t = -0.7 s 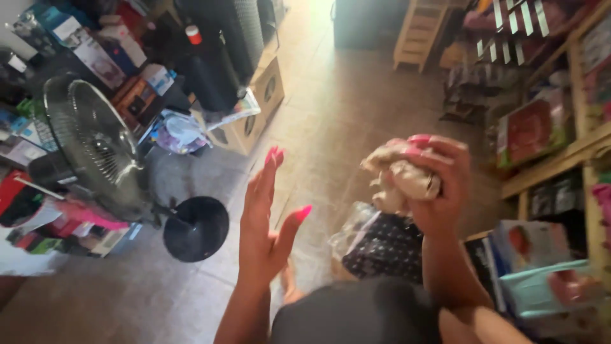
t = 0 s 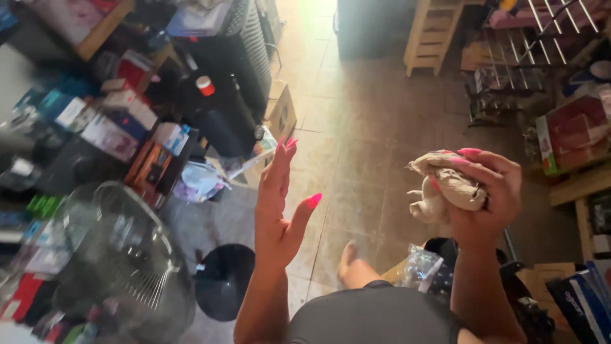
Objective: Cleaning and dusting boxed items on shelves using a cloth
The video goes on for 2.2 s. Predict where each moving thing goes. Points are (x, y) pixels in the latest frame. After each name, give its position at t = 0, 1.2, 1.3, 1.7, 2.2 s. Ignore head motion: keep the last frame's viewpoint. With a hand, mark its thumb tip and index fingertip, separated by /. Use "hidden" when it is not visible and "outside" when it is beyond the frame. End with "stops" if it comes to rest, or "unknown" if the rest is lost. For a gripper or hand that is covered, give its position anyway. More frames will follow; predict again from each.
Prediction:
crumpled beige cloth: (446, 187) outside outside outside outside
left hand: (312, 194)/(282, 148) outside outside outside outside
right hand: (432, 174)/(459, 162) outside outside outside outside

